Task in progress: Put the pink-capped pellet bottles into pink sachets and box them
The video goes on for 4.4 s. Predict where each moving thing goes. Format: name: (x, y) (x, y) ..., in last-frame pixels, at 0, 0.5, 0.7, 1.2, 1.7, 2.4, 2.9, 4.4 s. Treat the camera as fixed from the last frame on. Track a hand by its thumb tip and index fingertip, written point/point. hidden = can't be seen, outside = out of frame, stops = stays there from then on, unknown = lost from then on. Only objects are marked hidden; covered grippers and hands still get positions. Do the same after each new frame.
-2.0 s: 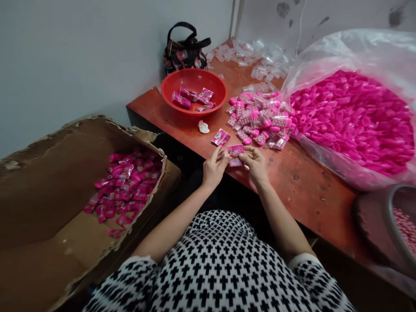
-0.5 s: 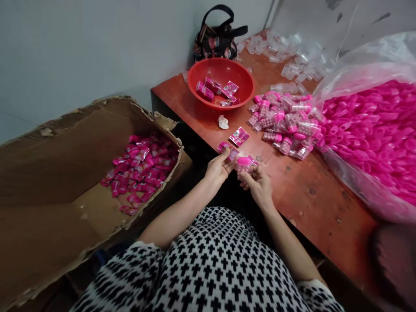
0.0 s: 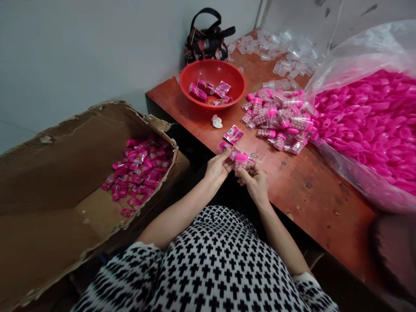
pink sachet: (227, 151) (230, 149) (229, 149) (233, 146) (235, 146) (242, 148) (225, 153) hidden
pink-capped pellet bottle: (240, 164) (244, 162) (242, 162) (240, 164) (242, 161) (243, 158) (227, 154) hidden
left hand: (230, 147)/(230, 151) (231, 146)/(231, 150) (231, 146)/(231, 149) (237, 148)/(235, 154) (244, 154)/(238, 160) (249, 158)/(245, 163) (235, 162)/(234, 165) (245, 160)/(242, 161)
right hand: (239, 169)/(244, 169) (242, 167)/(246, 168) (241, 167)/(246, 168) (240, 168)/(244, 169) (240, 168)/(244, 168) (242, 167)/(247, 165) (238, 166)/(239, 164) (264, 134)/(261, 132)

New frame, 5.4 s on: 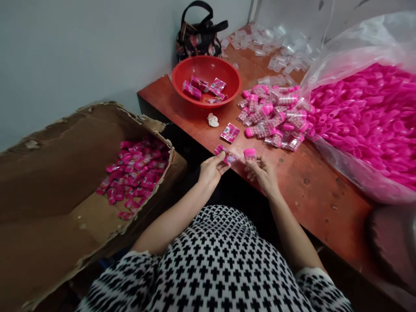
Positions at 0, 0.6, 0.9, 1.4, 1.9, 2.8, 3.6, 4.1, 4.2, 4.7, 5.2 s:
stack of pink sachets: (229, 133) (229, 133) (229, 133) (229, 133) (229, 133) (229, 133) (228, 131) (227, 134) (226, 136) (199, 131) (218, 144)
pink sachet: (225, 155) (231, 152) (234, 150) (238, 151) (238, 152) (234, 157) hidden hidden hidden hidden hidden
pink-capped pellet bottle: (250, 160) (241, 167) (242, 166) (243, 163) (241, 161) (236, 161) hidden hidden hidden hidden hidden
left hand: (225, 152)/(224, 155) (233, 151)/(230, 156) (242, 155)/(237, 160) (246, 160)/(243, 165) (245, 160)/(240, 168) (240, 162)/(236, 169) (227, 134)/(226, 133) (228, 139)/(225, 134) (228, 141)/(225, 135) (198, 142)/(195, 133) (206, 146)/(213, 137)
right hand: (249, 159)/(250, 160) (241, 168)/(242, 169) (239, 170)/(242, 169) (241, 169)/(244, 168) (239, 170)/(242, 170) (238, 169)/(243, 168) (230, 135)/(231, 135) (232, 138)/(231, 140) (230, 139)/(230, 140) (223, 142)/(223, 143) (222, 142)/(222, 137)

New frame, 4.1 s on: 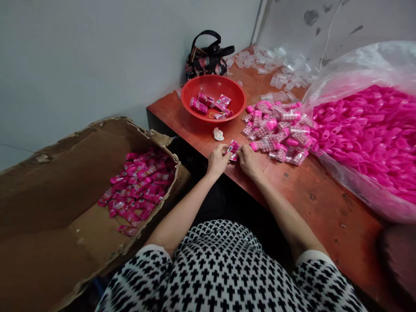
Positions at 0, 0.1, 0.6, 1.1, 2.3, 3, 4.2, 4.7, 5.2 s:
stack of pink sachets: (233, 149) (233, 151) (208, 149) (227, 163) (233, 157) stops
pink sachet: hidden hidden hidden hidden hidden (240, 155) (222, 162) (233, 164) (242, 164)
pink-capped pellet bottle: (261, 146) (261, 146) (261, 146) (261, 146) (261, 146) (261, 146) (253, 170) (245, 179) (246, 178)
left hand: (234, 154)/(231, 149) (234, 156)/(231, 149) (207, 159)/(204, 149) (215, 163)/(222, 154) (229, 145)/(227, 134) (238, 164)/(236, 153) (223, 159)/(222, 162) (235, 161)/(233, 165) (247, 169)/(243, 165)
right hand: (238, 152)/(237, 154) (236, 153)/(236, 154) (232, 159)/(231, 159) (231, 160)/(231, 154) (242, 164)/(241, 157) (244, 157)/(246, 151) (251, 167)/(255, 166) (245, 179)/(248, 178) (245, 180)/(249, 179)

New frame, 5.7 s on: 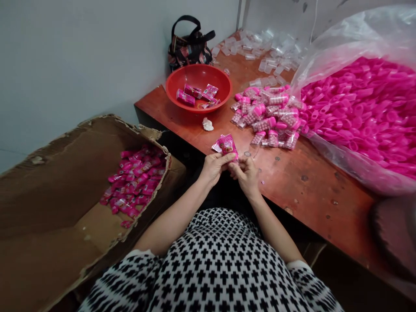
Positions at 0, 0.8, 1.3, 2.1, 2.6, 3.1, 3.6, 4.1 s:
pink sachet: (228, 146) (226, 143) (224, 146) (227, 148) (229, 149) (226, 156) stops
left hand: (235, 155)/(232, 159) (232, 153)/(232, 157) (232, 155)/(231, 158) (234, 160)/(233, 163) (231, 156)/(234, 163) (234, 158)/(234, 163) (233, 160)/(235, 164) (236, 167)/(234, 171)
right hand: (231, 164)/(237, 163) (231, 167)/(236, 161) (231, 170)/(235, 165) (232, 171)/(236, 166) stops

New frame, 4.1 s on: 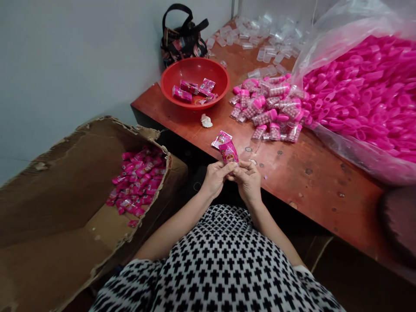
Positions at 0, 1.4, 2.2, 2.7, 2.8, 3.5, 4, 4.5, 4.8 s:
pink sachet: hidden (222, 140) (228, 160) (216, 152) (216, 150) (225, 148) (229, 144) stops
pink-capped pellet bottle: (259, 132) (259, 132) (259, 129) (247, 146) (236, 160) (233, 163) (235, 161) stops
left hand: (236, 164)/(235, 168) (222, 145)/(225, 140) (230, 159)/(227, 162) (218, 148)/(216, 152) (217, 146)/(216, 150) (227, 147)/(227, 150) (238, 152)/(235, 158) (238, 152)/(237, 157) (236, 156)/(235, 162)
right hand: (235, 169)/(240, 166) (233, 148)/(236, 147) (248, 132)/(259, 130) (251, 146)/(250, 149) (244, 160)/(242, 162) (237, 168)/(235, 167) (239, 165)/(236, 166) stops

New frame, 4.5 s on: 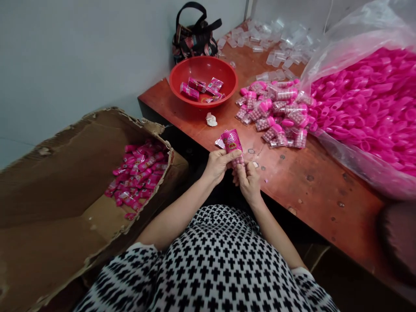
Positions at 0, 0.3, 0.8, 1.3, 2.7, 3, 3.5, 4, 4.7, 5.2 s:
pink sachet: (232, 143) (233, 145) (231, 145) (231, 150) hidden hidden (102, 180) stops
pink-capped pellet bottle: (237, 159) (236, 160) (235, 159) (233, 156) hidden hidden (101, 179) stops
pink sachet: hidden hidden hidden hidden hidden (227, 138) (233, 157) (231, 159) (219, 149) (228, 149)
pink-capped pellet bottle: hidden hidden hidden hidden (270, 134) (270, 134) (270, 134) (270, 131) (237, 164) (237, 164)
left hand: (242, 152)/(240, 157) (239, 156)/(238, 162) (238, 157)/(235, 161) (239, 161)/(236, 166) (219, 143)/(218, 134) (224, 142)/(227, 139) (232, 156)/(234, 157) (234, 160)/(231, 162) (219, 146)/(219, 150) (229, 146)/(228, 151)
right hand: (239, 165)/(237, 165) (240, 164)/(236, 166) (239, 166)/(236, 168) (238, 167)/(235, 169) (233, 162)/(233, 164) (237, 156)/(237, 160) (233, 154)/(235, 144) (265, 128)/(279, 130) (242, 164)/(245, 160) (239, 168)/(244, 162)

